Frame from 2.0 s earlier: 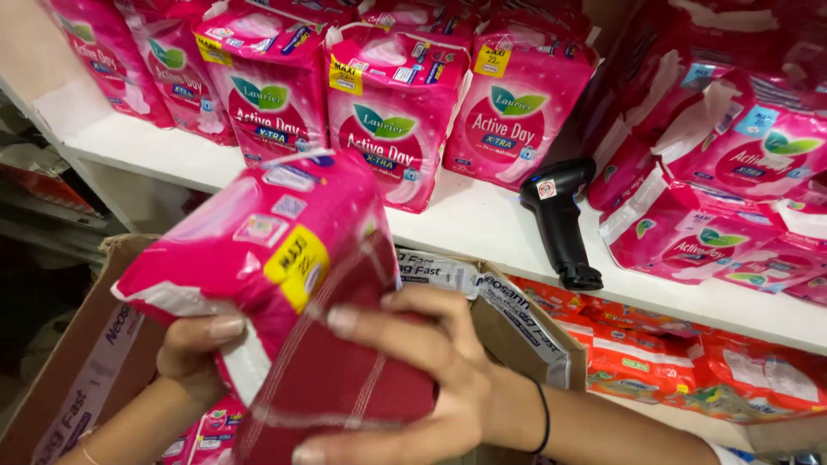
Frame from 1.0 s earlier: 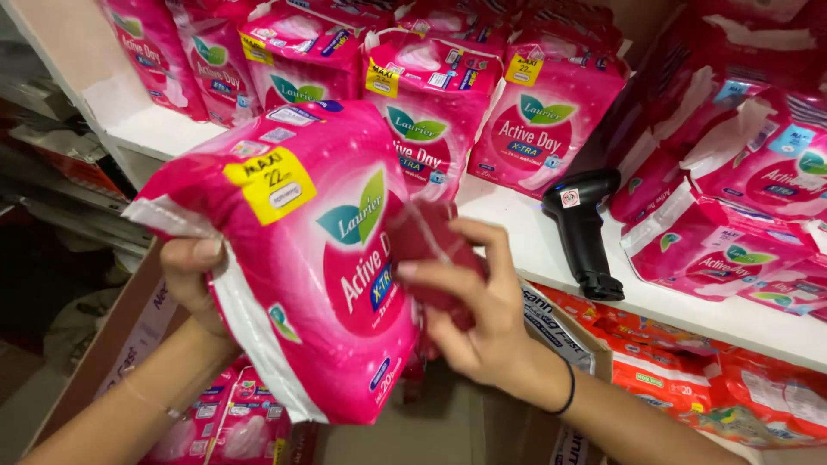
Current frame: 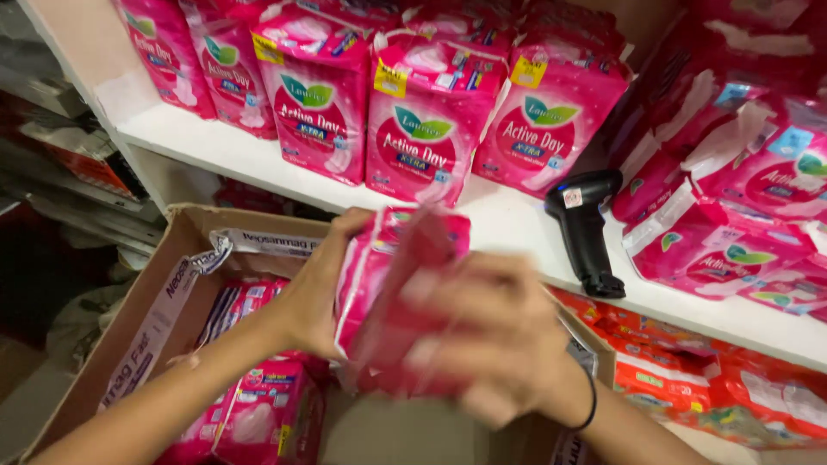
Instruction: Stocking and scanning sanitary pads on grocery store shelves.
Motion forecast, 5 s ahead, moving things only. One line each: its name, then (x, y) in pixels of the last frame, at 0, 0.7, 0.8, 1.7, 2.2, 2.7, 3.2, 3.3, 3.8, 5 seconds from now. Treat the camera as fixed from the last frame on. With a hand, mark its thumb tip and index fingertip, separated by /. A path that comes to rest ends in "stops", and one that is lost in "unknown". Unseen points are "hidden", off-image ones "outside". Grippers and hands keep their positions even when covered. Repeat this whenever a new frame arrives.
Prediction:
pink Laurier sanitary pad pack: (388, 271) (409, 310) (395, 328) (389, 336) (398, 337) (345, 304) (410, 244) (423, 231) (418, 255) (477, 248)
dark red checked cloth: (411, 310) (386, 363) (412, 292) (400, 301) (415, 282) (433, 279) (519, 245) (541, 246) (509, 234) (406, 320)
left hand: (383, 357)/(378, 219) (374, 357)/(403, 266) (365, 360)/(395, 265) (361, 380)/(385, 276) (371, 377)/(385, 275) (388, 360)/(384, 284) (408, 262)/(338, 134) (368, 215)/(312, 124) (415, 299)/(358, 217) (419, 370)/(417, 283)
right hand: (452, 372)/(416, 346) (430, 402)/(381, 377) (431, 361)/(390, 328) (423, 345)/(402, 294) (409, 339)/(411, 269) (387, 339)/(434, 231) (482, 268)/(497, 217) (502, 258)/(499, 209) (494, 257)/(523, 199) (409, 420)/(349, 371)

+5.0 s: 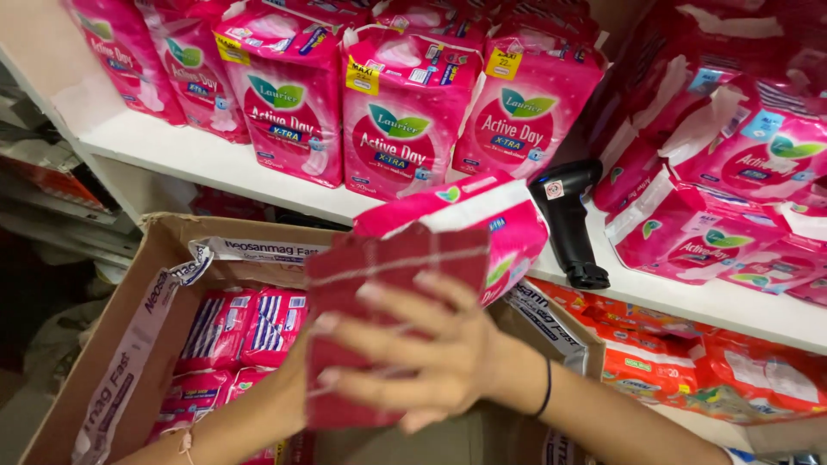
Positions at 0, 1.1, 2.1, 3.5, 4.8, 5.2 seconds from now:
pink Laurier sanitary pad pack: (459, 245) (458, 250) (459, 233) (432, 242) (469, 266) (479, 272)
dark red checked cloth: (388, 323) (541, 205) (430, 327) (540, 251) (541, 274) (558, 290)
left hand: (406, 373)/(401, 284) (430, 361)/(423, 207) (419, 290)/(397, 185) (403, 259)/(406, 231) (472, 353)/(489, 263) (472, 350)/(451, 209)
right hand: (393, 425)/(331, 378) (542, 221)/(554, 195) (420, 360)/(394, 365) (468, 295)/(486, 290) (526, 316)/(537, 231) (532, 306)/(535, 259)

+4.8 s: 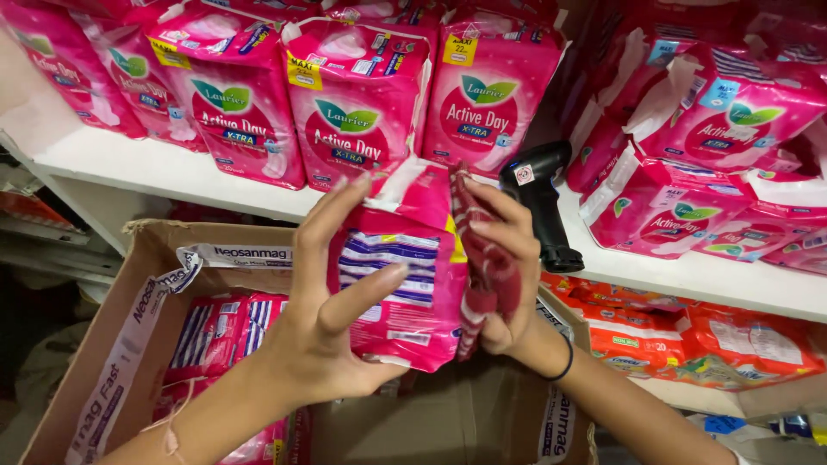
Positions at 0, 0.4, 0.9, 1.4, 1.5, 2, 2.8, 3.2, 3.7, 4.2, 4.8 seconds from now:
pink Laurier sanitary pad pack: (403, 265) (420, 269) (393, 266) (409, 259) (434, 253) (412, 311) (440, 311) (415, 305) (389, 268) (343, 291) (362, 229)
dark red checked cloth: (485, 265) (493, 284) (420, 316) (450, 315) (408, 355) (453, 272) (501, 209) (505, 208) (393, 371) (490, 166) (485, 201)
black handheld barcode scanner: (540, 201) (540, 201) (540, 201) (540, 201) (540, 201) (540, 201) (540, 201) (540, 201) (540, 201) (540, 201) (556, 160)
left hand: (424, 353)/(405, 262) (428, 348)/(373, 208) (406, 352)/(395, 216) (400, 349)/(406, 232) (399, 338)/(408, 235) (386, 329)/(406, 306) (397, 339)/(431, 315) (378, 328)/(402, 304) (354, 289)/(399, 285) (283, 283)/(331, 272) (364, 290)/(318, 191)
right hand: (472, 310)/(478, 221) (481, 298)/(482, 249) (417, 389)/(412, 295) (424, 380)/(411, 312) (398, 403)/(375, 360) (435, 288)/(420, 242) (479, 265)/(470, 214) (476, 245)/(470, 223) (427, 461)/(391, 431) (456, 222)/(472, 166) (513, 217)/(573, 163)

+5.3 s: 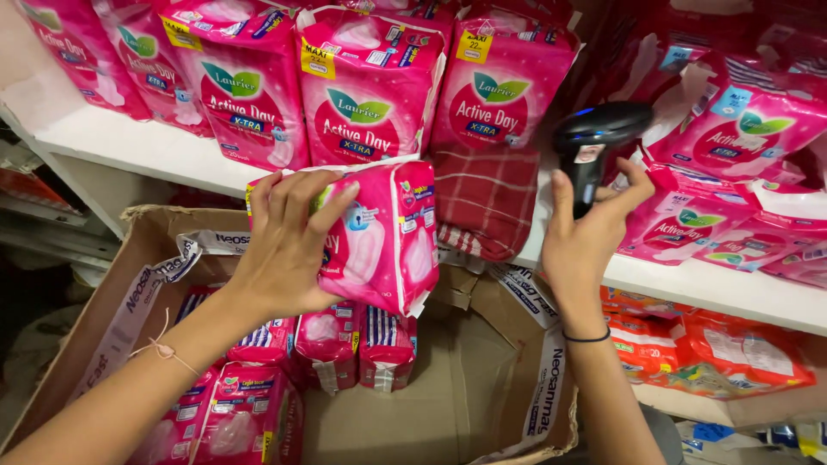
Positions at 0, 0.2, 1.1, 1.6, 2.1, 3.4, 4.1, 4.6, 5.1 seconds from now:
pink Laurier sanitary pad pack: (355, 235) (365, 207) (263, 179) (262, 179) (401, 288) (410, 276) (324, 232) (398, 228) (505, 138)
dark red checked cloth: (485, 200) (485, 200) (485, 200) (485, 200) (485, 200) hidden (466, 350) (535, 274) (604, 198)
black handheld barcode scanner: (592, 152) (631, 183) (412, 371) (422, 370) (541, 192) (571, 218) stops
left hand: (366, 285)/(350, 191) (364, 266)/(296, 148) (189, 155)/(272, 145) (202, 165)/(275, 155) (380, 294)/(390, 324) (413, 346)/(466, 371) (294, 263)/(311, 243) (340, 256)/(356, 232) (421, 133)/(414, 91)
right hand: (551, 178)/(616, 161) (549, 194)/(600, 180) (439, 381)/(428, 337) (441, 372)/(439, 325) (516, 215)/(577, 176) (536, 301)/(456, 229) (441, 316)/(429, 244) (552, 287)/(482, 252) (531, 218)/(574, 187)

